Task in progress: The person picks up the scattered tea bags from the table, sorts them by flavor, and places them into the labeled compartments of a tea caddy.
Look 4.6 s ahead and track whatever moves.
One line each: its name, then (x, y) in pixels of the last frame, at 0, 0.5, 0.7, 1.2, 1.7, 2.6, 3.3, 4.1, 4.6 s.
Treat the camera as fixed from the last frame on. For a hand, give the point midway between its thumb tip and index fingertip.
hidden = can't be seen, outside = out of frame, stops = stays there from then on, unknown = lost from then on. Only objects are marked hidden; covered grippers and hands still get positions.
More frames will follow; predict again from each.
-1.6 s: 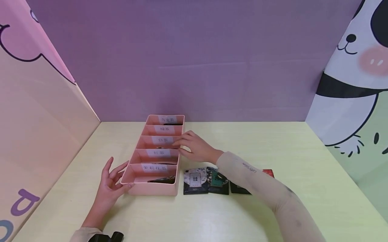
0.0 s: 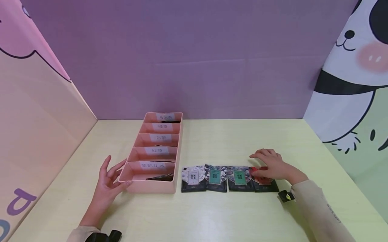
red and black tea bag: (264, 180) (265, 178) (266, 177) (266, 173) (266, 171) (239, 156) (191, 146) (166, 145) (163, 153)
right hand: (243, 164) (256, 174) (258, 172) (263, 165) (265, 162) (240, 147) (194, 137) (170, 137) (165, 147)

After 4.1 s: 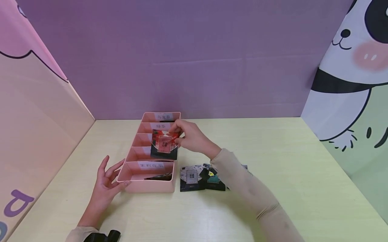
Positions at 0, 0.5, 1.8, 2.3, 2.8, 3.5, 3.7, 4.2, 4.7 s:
red and black tea bag: (164, 145) (161, 152) (160, 158) stops
green and black tea bag: (244, 168) (244, 168) (244, 168) (244, 168) (244, 168) (244, 168) (244, 168) (238, 170) (237, 165)
right hand: (168, 136) (164, 146) (166, 160) (176, 156) (204, 154) (226, 164) (228, 171) (230, 169) (234, 159)

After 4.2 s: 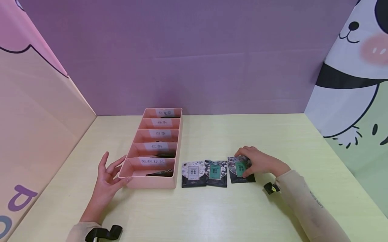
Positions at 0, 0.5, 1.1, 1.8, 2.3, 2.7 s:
green and black tea bag: (241, 169) (241, 166) (241, 162) (223, 144) (199, 129) (184, 120)
right hand: (232, 166) (236, 156) (239, 151) (222, 134) (198, 121) (183, 112)

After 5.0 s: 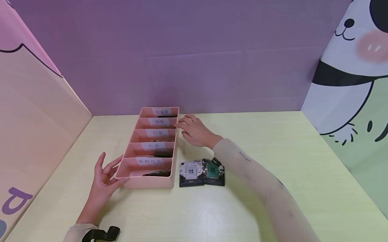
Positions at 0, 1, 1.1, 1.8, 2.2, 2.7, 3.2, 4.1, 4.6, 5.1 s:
teal floral tea bag: (213, 173) (213, 173) (213, 173) (215, 171) (217, 168) (216, 164) (215, 162) (172, 148) (148, 155) (139, 171)
right hand: (174, 128) (206, 157) (207, 159) (216, 166) (219, 160) (220, 155) (217, 151) (179, 138) (158, 148) (146, 166)

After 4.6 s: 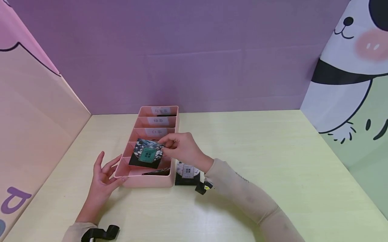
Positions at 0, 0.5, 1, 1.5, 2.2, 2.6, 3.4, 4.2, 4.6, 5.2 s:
teal floral tea bag: (147, 154) (138, 170) (140, 173) (142, 172) (145, 172) stops
white and black tea bag: (188, 173) (188, 173) (188, 173) (188, 173) (188, 173) (189, 172) (188, 172) (192, 167) (194, 160) (188, 137)
right hand: (157, 147) (145, 165) (144, 171) (147, 169) (182, 153) (187, 164) (190, 162) (194, 155) (196, 148) (191, 127)

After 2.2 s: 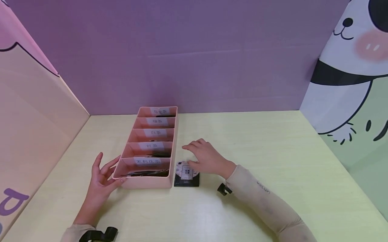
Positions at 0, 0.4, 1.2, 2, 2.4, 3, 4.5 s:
white and black tea bag: (187, 174) (187, 173) (187, 174) (190, 168) (193, 161) (186, 138) (147, 140)
right hand: (181, 154) (186, 165) (189, 163) (193, 156) (195, 149) (190, 128) (149, 137)

